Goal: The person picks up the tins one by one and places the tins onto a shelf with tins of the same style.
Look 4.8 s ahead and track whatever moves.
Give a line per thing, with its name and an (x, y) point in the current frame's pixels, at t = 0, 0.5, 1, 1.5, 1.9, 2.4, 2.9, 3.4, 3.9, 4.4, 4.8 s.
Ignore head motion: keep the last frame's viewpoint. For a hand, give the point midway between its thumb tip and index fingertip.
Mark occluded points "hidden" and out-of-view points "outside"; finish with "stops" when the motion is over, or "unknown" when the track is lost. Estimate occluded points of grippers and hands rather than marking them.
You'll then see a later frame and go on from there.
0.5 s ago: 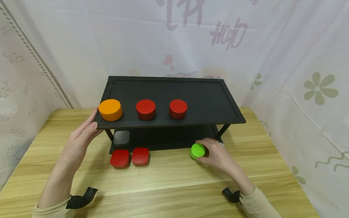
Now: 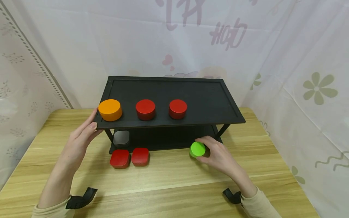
green round tin: (197, 150) (198, 150) (199, 149) (201, 147) (204, 142) (206, 136) (208, 126) (212, 116) (213, 111) stops
right hand: (192, 151) (192, 151) (193, 151) (195, 148) (197, 144) (199, 137) (203, 126) (207, 115) (208, 109) (207, 107) (206, 107)

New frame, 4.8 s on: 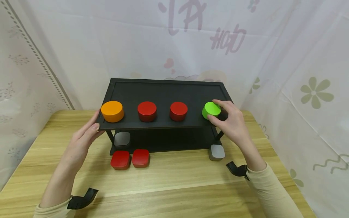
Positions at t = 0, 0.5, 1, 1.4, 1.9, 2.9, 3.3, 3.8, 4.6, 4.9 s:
right hand: (206, 109) (206, 109) (205, 109) (208, 112) (211, 120) (207, 134) (200, 139) (188, 143) (172, 146) (165, 147)

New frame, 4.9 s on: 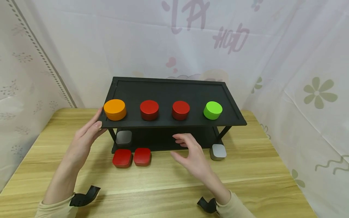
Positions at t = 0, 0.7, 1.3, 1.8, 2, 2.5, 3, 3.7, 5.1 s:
red square tin: (143, 157) (143, 157) (143, 157) (143, 157) (143, 157) (143, 156) (143, 156) (146, 150) (150, 141)
right hand: (167, 146) (151, 148) (142, 151) (138, 154) (137, 155) (138, 157) (139, 157) (142, 148) (146, 139)

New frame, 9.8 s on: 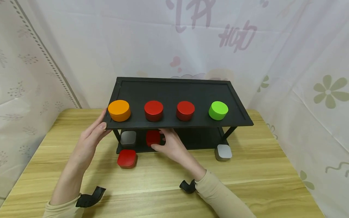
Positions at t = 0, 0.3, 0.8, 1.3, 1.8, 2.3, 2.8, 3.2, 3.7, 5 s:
red square tin: (127, 159) (127, 159) (127, 159) (127, 159) (127, 159) (127, 159) (127, 159) (127, 158) (127, 159) (136, 159)
right hand: (148, 136) (144, 138) (137, 142) (131, 147) (126, 153) (124, 156) (123, 158) (122, 159) (123, 159) (132, 160)

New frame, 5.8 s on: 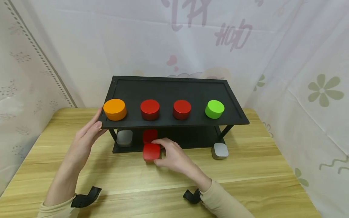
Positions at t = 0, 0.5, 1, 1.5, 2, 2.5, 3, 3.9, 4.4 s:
red square tin: (152, 152) (158, 148) (166, 144) (172, 139) (177, 134) (178, 133) (177, 134) stops
right hand: (148, 152) (155, 149) (163, 144) (169, 139) (175, 133) stops

